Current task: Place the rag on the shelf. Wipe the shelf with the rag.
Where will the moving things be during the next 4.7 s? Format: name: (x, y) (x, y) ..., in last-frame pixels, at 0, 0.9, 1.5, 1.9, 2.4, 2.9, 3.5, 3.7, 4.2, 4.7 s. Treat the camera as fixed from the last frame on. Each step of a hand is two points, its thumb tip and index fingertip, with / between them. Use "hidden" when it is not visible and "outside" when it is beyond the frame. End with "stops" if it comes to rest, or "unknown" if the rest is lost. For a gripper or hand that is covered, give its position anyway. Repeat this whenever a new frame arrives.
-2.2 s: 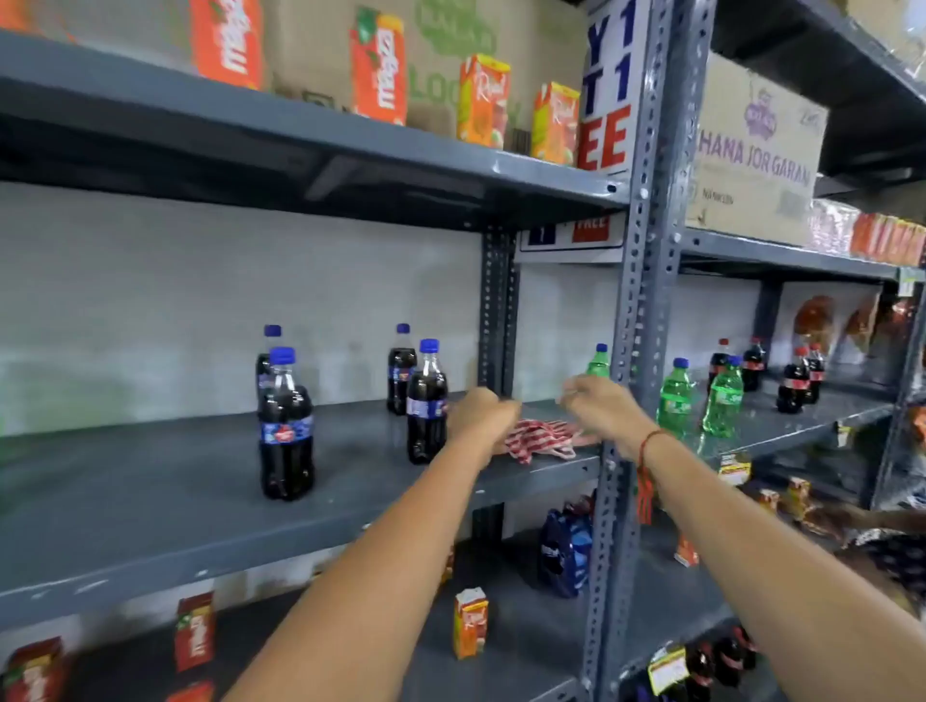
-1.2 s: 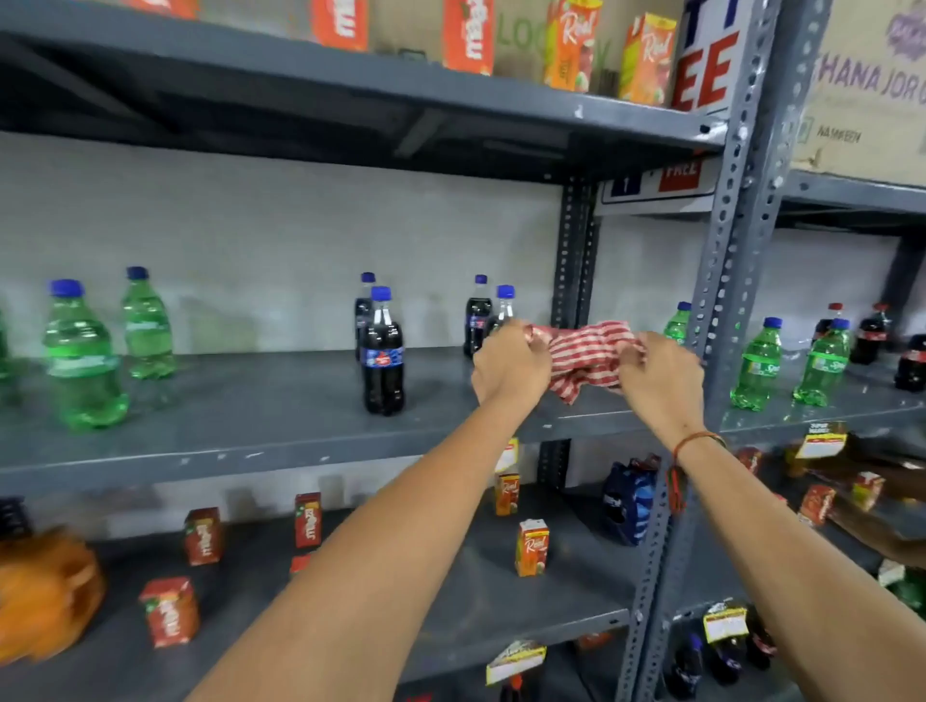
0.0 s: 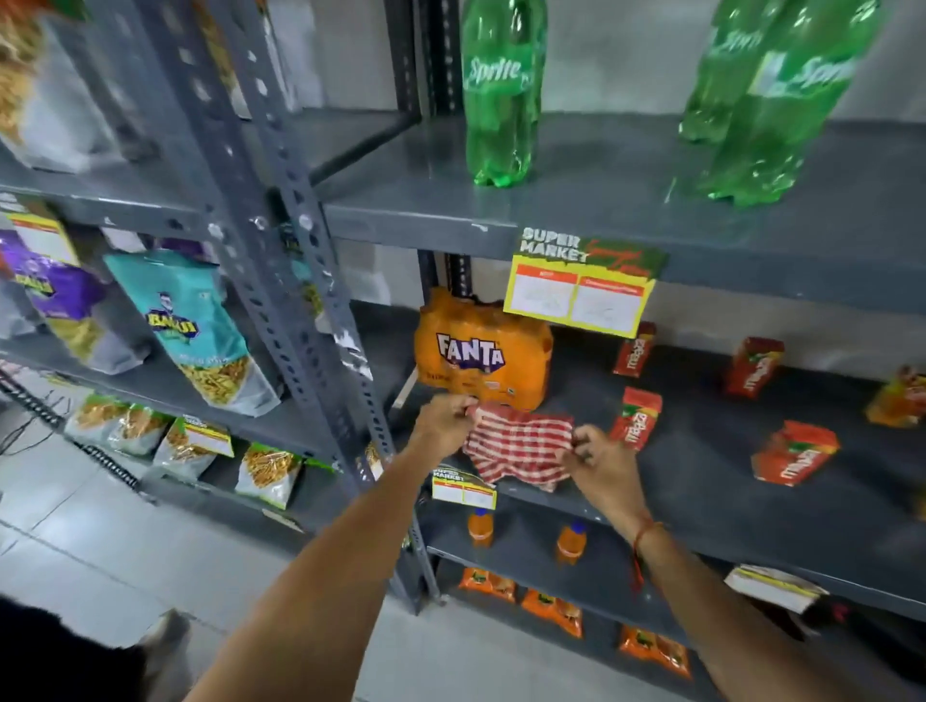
red and white checked rag: (518, 446) (527, 449) (624, 475) (600, 484) (702, 502) (755, 525) (823, 556) (867, 560) outside outside
left hand: (472, 416)/(475, 415) (453, 433)/(453, 399) (498, 440)/(486, 410) (508, 455)/(499, 423) (606, 488)/(594, 448) (634, 498)/(616, 462) (730, 524)/(713, 482) (764, 531)/(742, 487) (836, 552)/(802, 504) (903, 574)/(867, 523)
right hand: (558, 455)/(565, 452) (486, 457)/(479, 415) (611, 493)/(591, 448) (572, 496)/(558, 444) (702, 518)/(687, 468) (736, 536)/(703, 481) (790, 563)/(753, 505) (826, 576)/(805, 514) outside outside

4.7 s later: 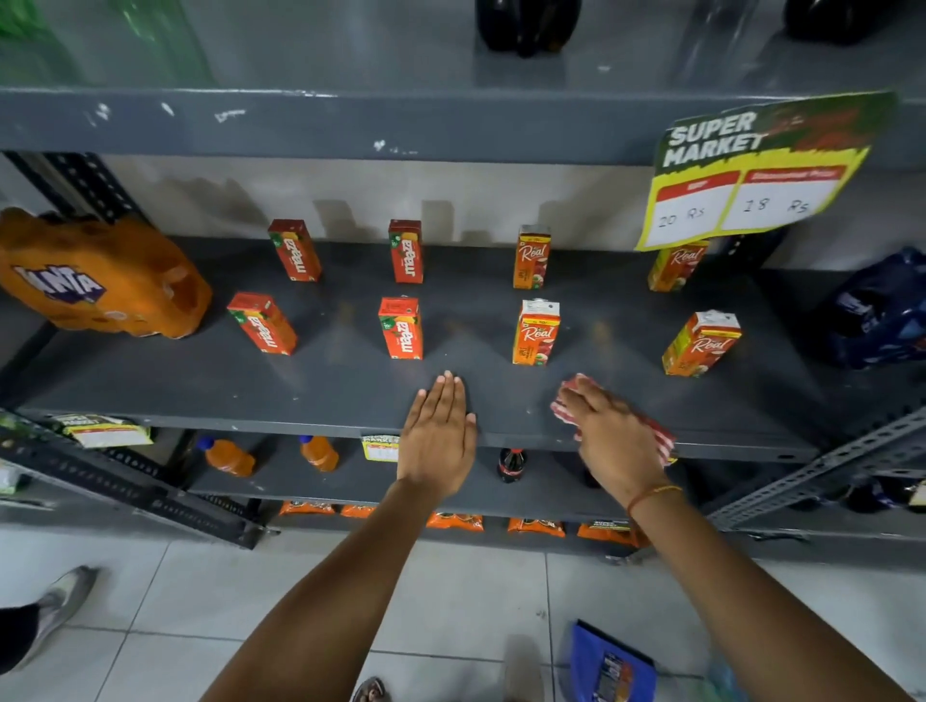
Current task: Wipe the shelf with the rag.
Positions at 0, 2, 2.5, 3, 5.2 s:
red and white checked rag: (605, 420) hidden (712, 294) (748, 366) (588, 288)
left hand: (468, 413)/(455, 377) (626, 409)/(619, 368) (631, 406)/(622, 368) (628, 404)/(621, 367) (498, 409)/(489, 374)

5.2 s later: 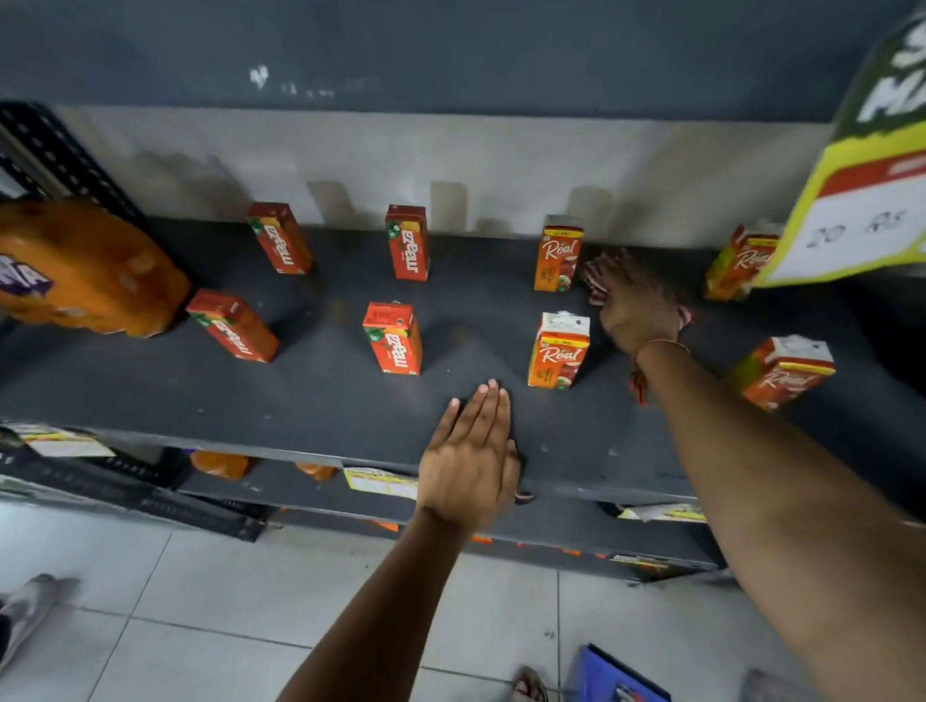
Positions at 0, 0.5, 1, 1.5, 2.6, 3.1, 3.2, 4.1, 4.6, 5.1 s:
red and white checked rag: (625, 292) (624, 374) (510, 509) (438, 417) (482, 282) (476, 316) (476, 327) (263, 486) (296, 299) (360, 266)
left hand: (506, 443)/(498, 397) (506, 439)/(498, 389) (471, 481)/(475, 429) (337, 434)/(336, 386) (348, 415)/(351, 375) (346, 413)/(347, 368) (346, 413)/(346, 368) (230, 436)/(233, 387) (180, 403)/(189, 366) (185, 404)/(198, 370)
right hand: (618, 310)/(617, 285) (626, 409)/(609, 356) (521, 550)/(487, 508) (454, 454)/(447, 393) (447, 291)/(458, 251) (440, 331)/(453, 292) (445, 342)/(454, 303) (273, 498)/(255, 451) (296, 308)/(293, 276) (326, 251)/(335, 227)

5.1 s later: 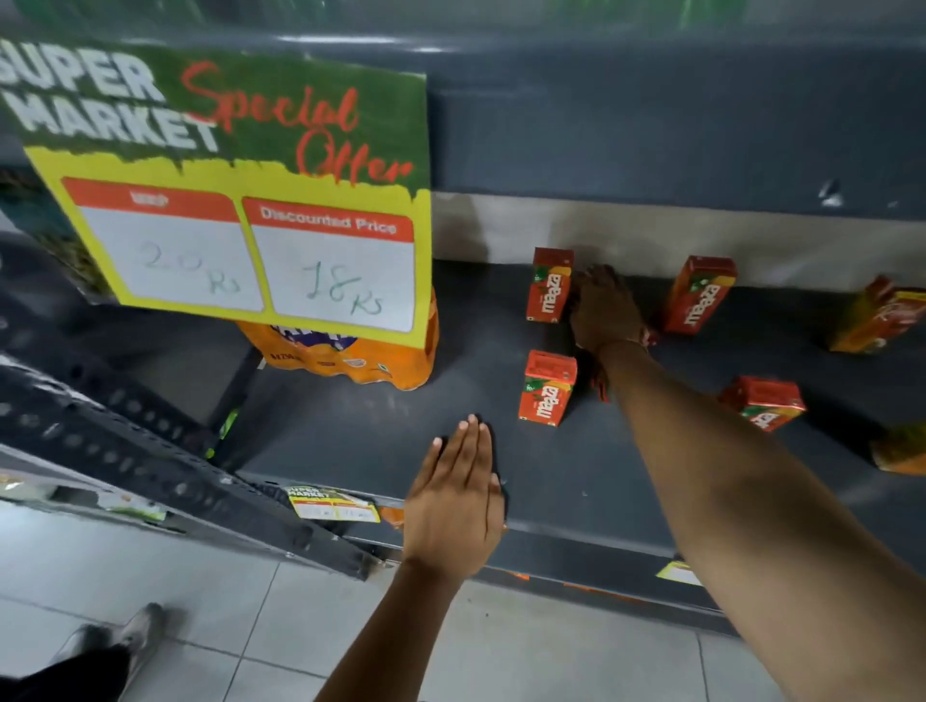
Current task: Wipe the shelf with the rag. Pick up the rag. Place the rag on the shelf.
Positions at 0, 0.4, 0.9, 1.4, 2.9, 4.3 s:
red and white checked rag: (613, 316) (612, 335) (624, 412) (545, 681) (509, 482) hidden
left hand: (489, 475)/(481, 432) (489, 476)/(480, 434) (492, 481)/(480, 434) (492, 476)/(480, 425) (441, 426)/(421, 450) unknown
right hand: (579, 298)/(580, 271) (589, 343)/(586, 306) (605, 446)/(583, 390) (551, 670)/(505, 640) (562, 441)/(606, 490) unknown

